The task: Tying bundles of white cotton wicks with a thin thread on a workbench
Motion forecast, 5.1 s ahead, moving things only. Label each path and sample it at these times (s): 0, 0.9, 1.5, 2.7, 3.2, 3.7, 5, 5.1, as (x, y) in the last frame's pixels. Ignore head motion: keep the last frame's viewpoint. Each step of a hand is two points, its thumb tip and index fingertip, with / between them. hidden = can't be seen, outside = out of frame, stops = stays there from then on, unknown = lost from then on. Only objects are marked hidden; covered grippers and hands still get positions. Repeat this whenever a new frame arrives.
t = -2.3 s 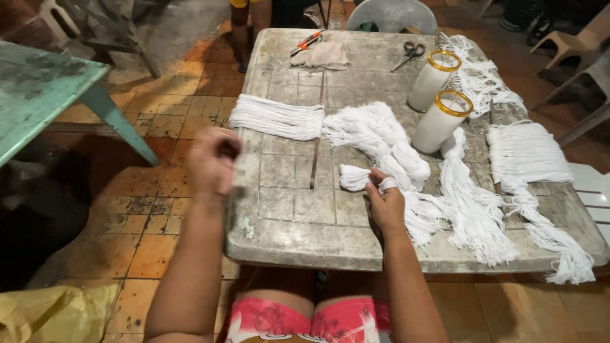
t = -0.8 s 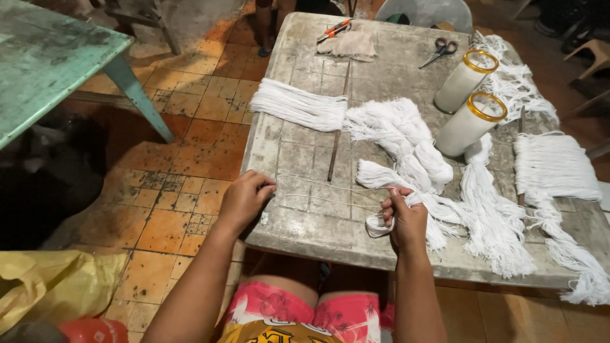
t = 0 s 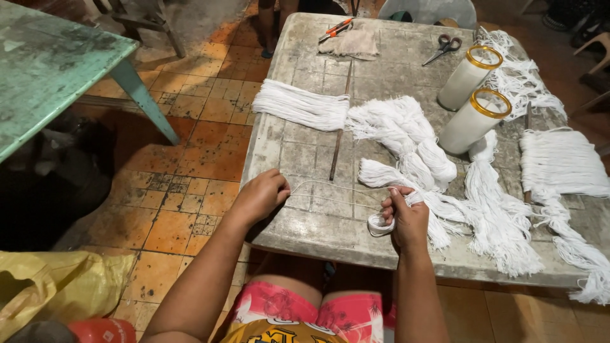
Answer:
small looped bunch of white cotton wicks: (380, 224) (381, 210) (368, 218) (372, 215) (376, 218) (352, 225) (443, 182) (432, 184)
left hand: (288, 194)/(284, 192) (302, 180)/(305, 174) (335, 211)/(334, 210) (340, 209)/(339, 206) (340, 209)/(338, 205) (336, 209)/(338, 208) (311, 198)/(317, 197) (311, 199)/(317, 198)
right hand: (394, 189)/(392, 188) (352, 209)/(360, 204) (342, 210)/(343, 212) (346, 205)/(349, 204) (358, 208)/(353, 214) (329, 235)/(326, 221) (410, 178)/(438, 156) (400, 182)/(427, 160)

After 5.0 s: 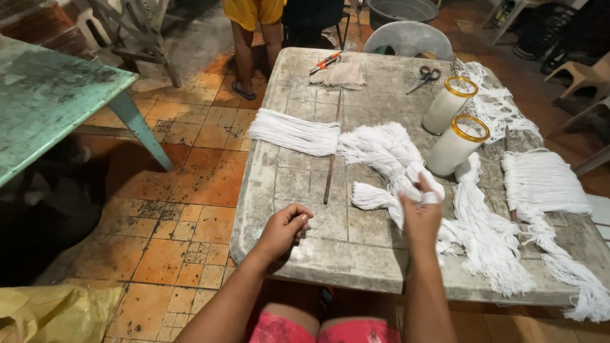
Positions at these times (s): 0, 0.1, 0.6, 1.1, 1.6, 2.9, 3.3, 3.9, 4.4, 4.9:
small looped bunch of white cotton wicks: (429, 198) (419, 201) (401, 204) (402, 202) (402, 202) (403, 202) (412, 204) (363, 224) (376, 241) (376, 240)
long bundle of white cotton wicks: (396, 205) (396, 205) (396, 205) (427, 215) (434, 217) (424, 218) (432, 226) (413, 220) stops
left hand: (305, 217)/(311, 216) (305, 218)/(311, 217) (305, 217)/(312, 216) (319, 216)/(323, 213) (343, 202)/(344, 199) (338, 182)/(336, 180) (201, 144)/(205, 144) (329, 205)/(326, 204) (266, 194)/(268, 188) (277, 214)/(277, 210)
right hand: (398, 195)/(423, 174) (389, 200)/(413, 178) (382, 212)/(392, 186) (387, 210)/(390, 186) (386, 209)/(389, 186) (385, 210)/(389, 189) (393, 205)/(400, 186) (338, 222)/(338, 220) (396, 206)/(395, 208) (402, 208)/(397, 207)

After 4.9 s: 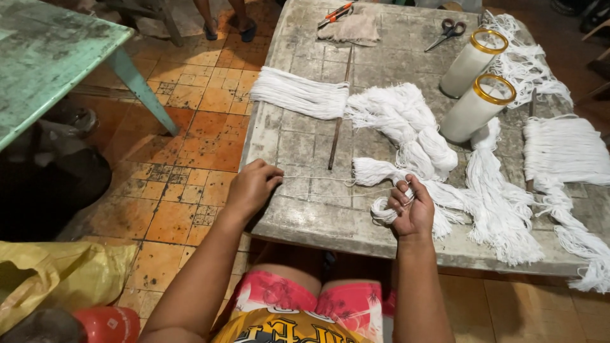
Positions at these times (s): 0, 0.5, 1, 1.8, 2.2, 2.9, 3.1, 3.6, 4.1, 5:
small looped bunch of white cotton wicks: (383, 211) (383, 211) (389, 214) (367, 157) (381, 157) (360, 199) (380, 154) (381, 155) (385, 157) (383, 164)
left hand: (280, 181)/(280, 178) (299, 195)/(295, 193) (284, 191)/(280, 188) (357, 140)/(361, 144) (358, 150)/(360, 150) (365, 169)/(367, 160) (358, 147)/(358, 142) (357, 149)/(356, 145) (360, 147)/(359, 143) (368, 163)/(370, 157)
right hand: (412, 178)/(408, 177) (412, 178)/(408, 177) (418, 182)/(412, 183) (351, 156)/(356, 155) (355, 149)/(358, 147) (354, 158)/(352, 154) (357, 148)/(356, 149) (365, 145)/(362, 147) (358, 146)/(361, 145) (367, 152)/(364, 138)

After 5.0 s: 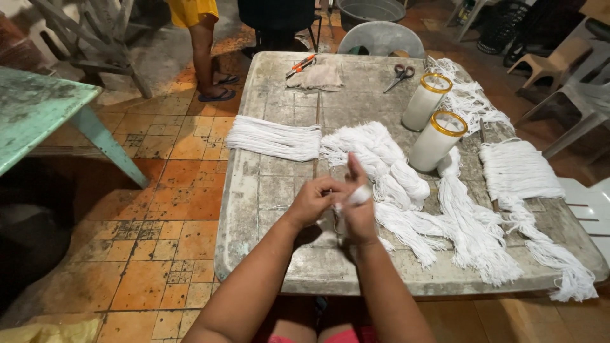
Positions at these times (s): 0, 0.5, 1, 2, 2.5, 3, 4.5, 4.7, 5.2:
small looped bunch of white cotton wicks: (358, 196) (476, 187) (352, 221) (386, 206) (384, 216) (348, 229) (378, 246) (377, 246) (383, 248)
long bundle of white cotton wicks: (397, 221) (397, 221) (397, 221) (408, 226) (406, 233) (399, 227) stops
left hand: (345, 196)/(345, 191) (340, 208)/(338, 207) (339, 218)/(335, 214) (259, 156)/(261, 161) (234, 189)/(234, 192) (315, 224)/(317, 219) (287, 224)/(282, 222) (296, 230)/(293, 228) (289, 235)/(288, 224)
right hand: (342, 187)/(338, 174) (454, 179)/(460, 173) (340, 232)/(346, 224) (362, 202)/(366, 194) (359, 214)/(356, 208) (321, 234)/(321, 228) (402, 210)/(399, 211) (400, 210)/(398, 211) (413, 215)/(408, 218)

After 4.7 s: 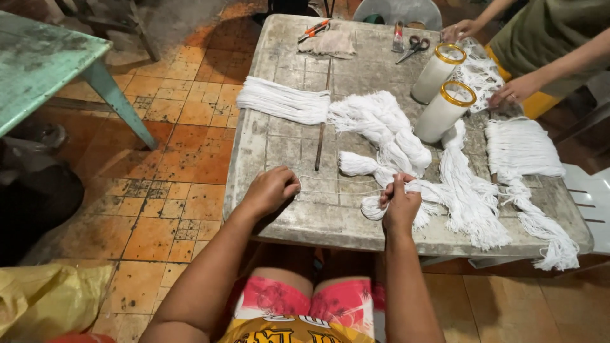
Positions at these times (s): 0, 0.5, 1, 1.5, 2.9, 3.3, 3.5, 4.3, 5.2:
small looped bunch of white cotton wicks: (374, 208) (379, 209) (373, 191) (358, 198) (360, 204) (353, 205) (340, 210) (398, 168) (372, 178)
left hand: (298, 187)/(295, 186) (291, 192)/(291, 182) (281, 176)/(285, 168) (329, 194)/(330, 189) (331, 192)/(330, 190) (334, 195)/(334, 189) (333, 192)/(335, 190) (337, 166)/(338, 158) (267, 144)/(266, 145)
right hand: (399, 174)/(396, 175) (410, 179)/(405, 182) (347, 188)/(353, 187) (335, 189)/(337, 189) (339, 194)/(337, 191) (362, 192)/(352, 193) (323, 213)/(319, 193) (378, 156)/(406, 146) (342, 179)/(350, 160)

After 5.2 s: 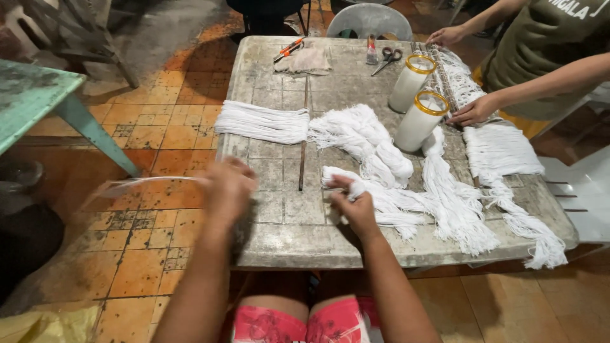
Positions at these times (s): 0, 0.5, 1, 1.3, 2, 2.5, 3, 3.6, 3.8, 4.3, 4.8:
small looped bunch of white cotton wicks: (356, 191) (349, 195) (366, 200) (365, 205) (364, 207) (366, 211) (358, 189) (354, 197) (356, 197) (340, 201) (350, 195)
left hand: (248, 168)/(247, 169) (326, 201)/(320, 201) (273, 204)/(267, 209) (244, 200)/(244, 198) (275, 211)/(269, 210) (267, 215)/(263, 211) (279, 174)/(283, 177) (335, 199)/(336, 188) (332, 199)/(332, 193) (342, 213)/(340, 206) (324, 190)/(321, 188)
right hand: (327, 195)/(333, 175) (323, 202)/(325, 199) (371, 176)/(369, 181) (374, 176)/(371, 181) (373, 175)/(370, 180) (379, 174)/(377, 175) (332, 189)/(336, 188) (329, 193)/(331, 192) (332, 194)/(334, 193) (327, 197)/(323, 201) (328, 195)/(329, 195)

